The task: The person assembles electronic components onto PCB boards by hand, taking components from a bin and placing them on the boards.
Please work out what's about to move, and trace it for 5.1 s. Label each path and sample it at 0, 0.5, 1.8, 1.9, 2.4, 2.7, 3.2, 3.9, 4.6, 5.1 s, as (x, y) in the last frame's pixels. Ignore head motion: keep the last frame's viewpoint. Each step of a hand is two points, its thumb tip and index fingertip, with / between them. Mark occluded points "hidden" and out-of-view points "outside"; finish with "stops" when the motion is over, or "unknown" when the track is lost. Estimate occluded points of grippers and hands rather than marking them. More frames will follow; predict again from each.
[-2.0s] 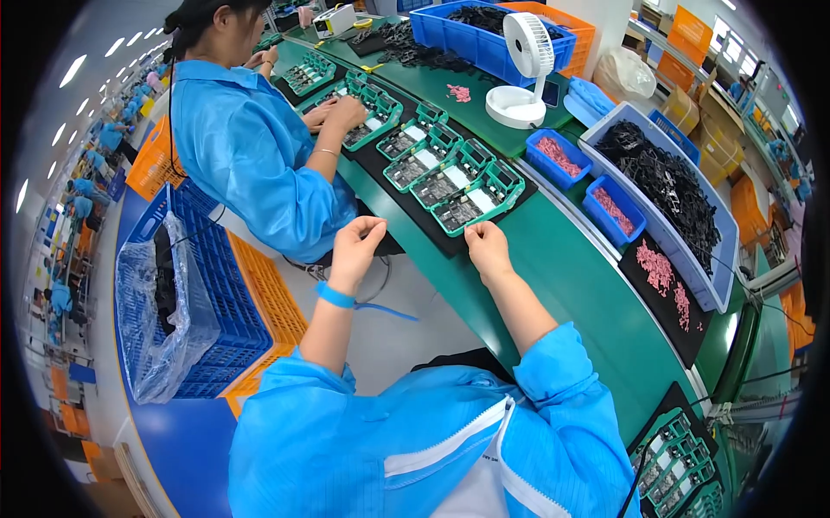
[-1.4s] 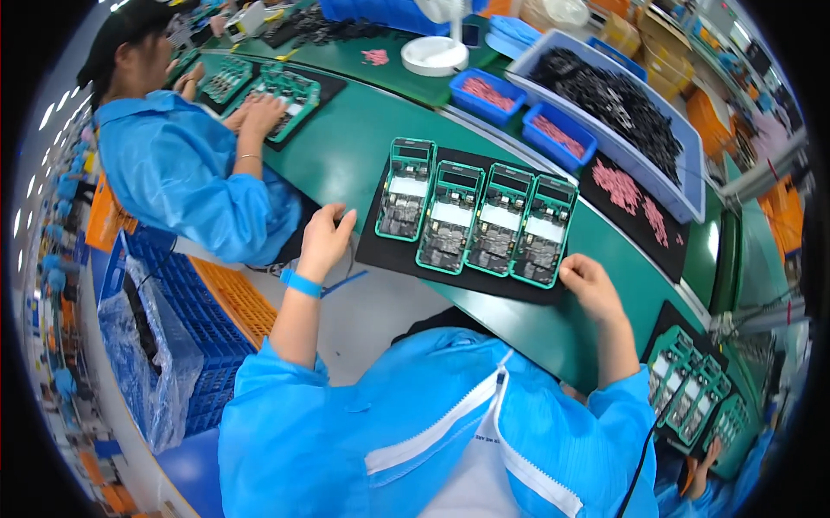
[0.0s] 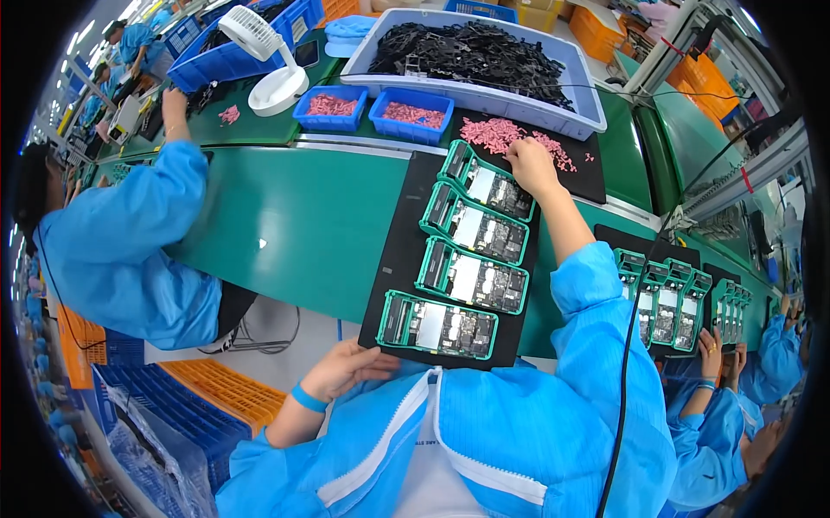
left hand: (378, 348)/(394, 344) (377, 352)/(383, 360) (545, 164)/(546, 162) (544, 164)/(546, 161) (542, 168)/(541, 164) (535, 167)/(533, 164) (532, 170)/(531, 168) (506, 181)/(505, 180) (508, 187)/(506, 186) (502, 197)/(502, 195)
right hand: (511, 154)/(512, 156) (501, 174)/(504, 178) (558, 175)/(560, 178) (559, 172)/(560, 176) (556, 173)/(558, 175) (554, 174)/(555, 175) (553, 172)/(555, 174) (554, 172)/(555, 173) (542, 212)/(544, 213) (514, 230)/(517, 229)

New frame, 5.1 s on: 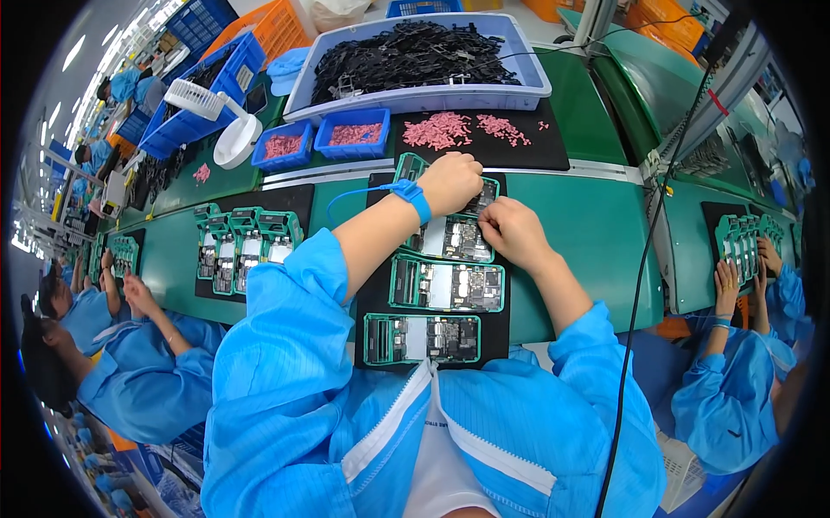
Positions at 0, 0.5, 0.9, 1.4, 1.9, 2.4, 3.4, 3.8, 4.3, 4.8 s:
left hand: (467, 192)/(467, 190) (470, 191)/(468, 190) (482, 157)/(482, 156) (495, 137)/(494, 136) (494, 141)/(490, 137) (482, 189)/(478, 186) (479, 279)/(476, 276) (451, 272)/(460, 258) (103, 459)/(104, 454) (87, 432)/(96, 417)
right hand: (485, 224)/(488, 223) (484, 228)/(484, 226) (511, 201)/(505, 197) (534, 149)/(537, 148) (539, 146)/(539, 146) (521, 224)/(523, 224) (511, 247)/(513, 246) (492, 301)/(495, 298) (475, 323)/(475, 319) (485, 339)/(471, 321)

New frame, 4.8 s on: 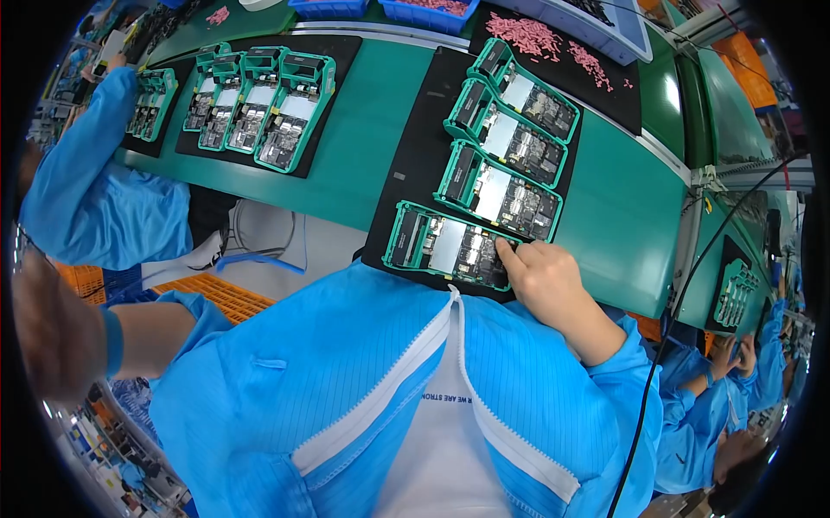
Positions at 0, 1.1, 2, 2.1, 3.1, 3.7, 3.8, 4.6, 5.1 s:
black tray with four green PCB housings: (480, 171) (498, 173) (664, 240) (672, 245) (676, 238) stops
black tray with four green PCB housings: (261, 105) (245, 120) (372, 154) (406, 163) (479, 176) (484, 170) stops
right hand: (515, 270)/(506, 245) (600, 158)/(596, 151) (693, 298)/(708, 300) (676, 283)/(692, 279) (597, 130)/(593, 115) (572, 77)/(571, 75) (602, 90)/(604, 91) (599, 100)/(600, 102) (600, 103)/(602, 104)

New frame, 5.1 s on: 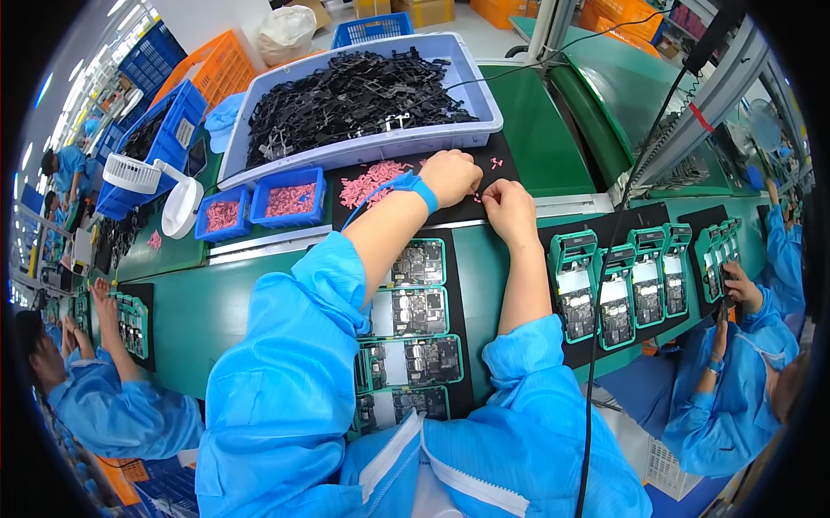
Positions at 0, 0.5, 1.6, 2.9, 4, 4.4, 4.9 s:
left hand: (469, 190)/(468, 187) (467, 189)/(467, 188) (417, 235)/(414, 236) (419, 246)/(415, 245) (440, 195)/(437, 192) (433, 194)/(431, 193) (415, 228)/(416, 226)
right hand: (488, 196)/(491, 196) (486, 199)/(488, 200) (483, 198)/(488, 196) (441, 285)/(440, 286) (482, 194)/(488, 194) (486, 192)/(489, 193) (474, 214)/(479, 216)

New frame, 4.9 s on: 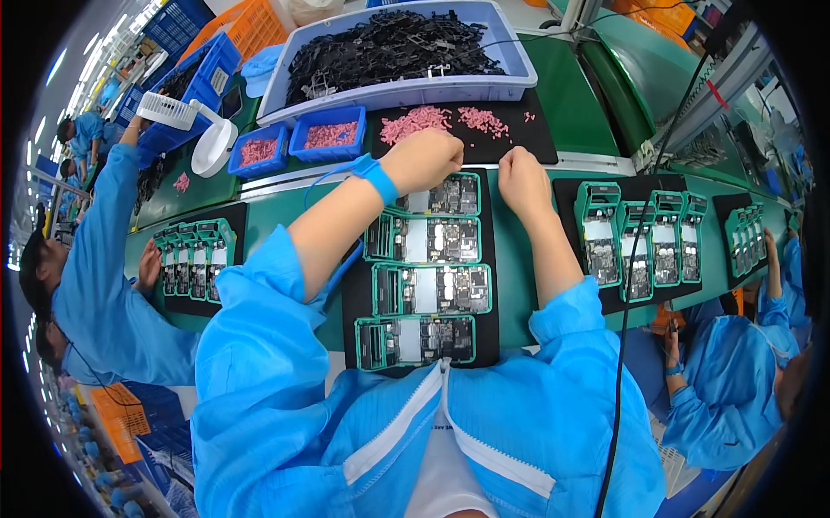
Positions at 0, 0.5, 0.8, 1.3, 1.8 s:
left hand: (450, 167)/(451, 165) (457, 266)/(452, 263) (455, 260)/(452, 257) (455, 263)/(455, 261) (454, 265)/(450, 265)
right hand: (505, 160)/(510, 163) (491, 249)/(496, 249) stops

